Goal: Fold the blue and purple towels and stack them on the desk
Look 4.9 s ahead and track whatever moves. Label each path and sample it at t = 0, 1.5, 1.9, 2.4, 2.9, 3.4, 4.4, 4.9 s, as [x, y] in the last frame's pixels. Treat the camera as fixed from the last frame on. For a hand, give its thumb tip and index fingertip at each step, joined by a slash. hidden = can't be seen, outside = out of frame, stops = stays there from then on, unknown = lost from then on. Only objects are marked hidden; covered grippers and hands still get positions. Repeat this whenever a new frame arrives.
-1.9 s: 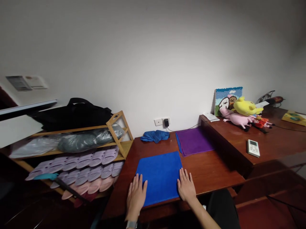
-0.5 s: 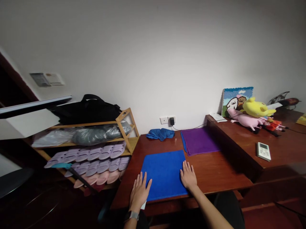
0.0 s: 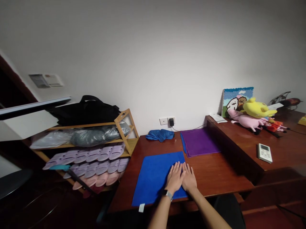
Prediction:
left hand: [183, 173]/[181, 164] [169, 167]/[166, 160] [171, 165]/[168, 158] [153, 165]/[149, 160] [152, 166]/[148, 160] [147, 164]/[146, 161] [155, 160]/[154, 155] [152, 161]/[150, 156]
right hand: [182, 174]/[182, 165] [179, 164]/[181, 158] [180, 165]/[181, 157] [178, 160]/[179, 153] [177, 158]/[179, 152] stops

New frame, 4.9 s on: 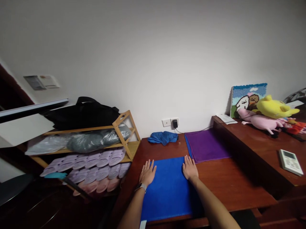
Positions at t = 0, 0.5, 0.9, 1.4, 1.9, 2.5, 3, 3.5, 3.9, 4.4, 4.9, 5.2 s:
left hand: [155, 166]/[153, 160] [158, 164]/[155, 158] [178, 155]/[182, 152] [152, 157]/[159, 154] [141, 158]/[149, 155] [188, 164]/[185, 157] [164, 167]/[160, 159] [158, 168]/[154, 161] [158, 167]/[155, 161] [158, 167]/[154, 160] [184, 172]/[181, 161] [184, 177]/[180, 166]
right hand: [183, 163]/[185, 156] [183, 163]/[185, 156] [183, 163]/[184, 156] [183, 163]/[185, 156] [183, 163]/[185, 156] [183, 166]/[183, 157] [183, 163]/[185, 156] [183, 164]/[185, 157] [184, 165]/[185, 157] [184, 171]/[186, 163] stops

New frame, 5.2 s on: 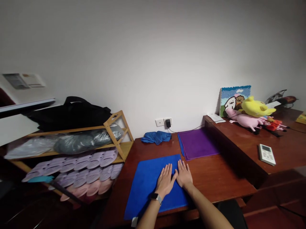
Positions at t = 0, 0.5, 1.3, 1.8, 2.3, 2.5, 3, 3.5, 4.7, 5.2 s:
left hand: [175, 174]/[172, 164] [148, 177]/[142, 169] [148, 177]/[142, 169] [179, 183]/[177, 170] [148, 189]/[143, 178] [146, 190]/[140, 179] [145, 189]/[139, 179] [186, 189]/[185, 175] [147, 197]/[140, 185] [149, 192]/[143, 180]

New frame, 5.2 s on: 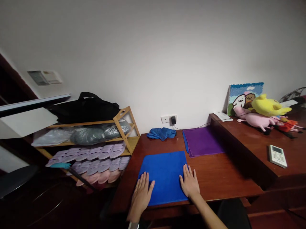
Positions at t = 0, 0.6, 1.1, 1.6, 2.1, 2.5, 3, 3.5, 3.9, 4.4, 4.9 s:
left hand: [154, 183]/[149, 172] [174, 176]/[171, 164] [156, 173]/[152, 163] [156, 173]/[152, 163] [154, 171]/[150, 161] [183, 166]/[181, 156] [156, 164]/[151, 158] [154, 165]/[149, 158] [153, 165]/[149, 158] [155, 162]/[151, 156] [181, 159]/[179, 152]
right hand: [181, 175]/[184, 165] [181, 175]/[184, 165] [181, 175]/[184, 165] [180, 164]/[183, 157] [181, 165]/[183, 157] [182, 167]/[182, 158] [181, 165]/[183, 158] [179, 158]/[181, 151] [179, 156]/[181, 150] [179, 156]/[181, 150] [180, 158]/[180, 152]

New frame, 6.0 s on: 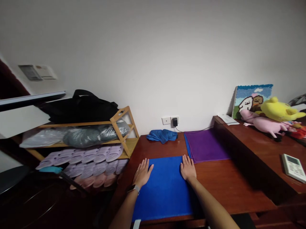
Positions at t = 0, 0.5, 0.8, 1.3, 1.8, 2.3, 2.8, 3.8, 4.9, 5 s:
left hand: [153, 166]/[148, 159] [152, 166]/[148, 159] [168, 164]/[166, 156] [167, 168]/[165, 161] [153, 171]/[149, 163] [154, 170]/[150, 162] [169, 169]/[166, 159] [152, 181]/[148, 171] [168, 191]/[165, 178] [158, 190]/[154, 178]

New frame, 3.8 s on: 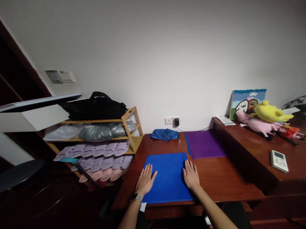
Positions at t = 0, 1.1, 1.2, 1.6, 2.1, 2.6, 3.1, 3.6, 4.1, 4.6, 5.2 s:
left hand: [156, 173]/[151, 164] [170, 181]/[167, 170] [161, 180]/[157, 170] [156, 182]/[151, 171] [164, 180]/[159, 169] [177, 190]/[176, 176] [153, 188]/[148, 178] [158, 184]/[154, 172] [184, 178]/[183, 168] [154, 175]/[150, 166] [154, 175]/[150, 166]
right hand: [184, 169]/[185, 162] [184, 178]/[186, 168] [184, 177]/[186, 168] [185, 179]/[187, 170] [183, 185]/[186, 174] [183, 185]/[186, 175] [184, 181]/[186, 172] [183, 175]/[186, 167] [183, 178]/[184, 168] [183, 175]/[185, 167] [182, 166]/[184, 159]

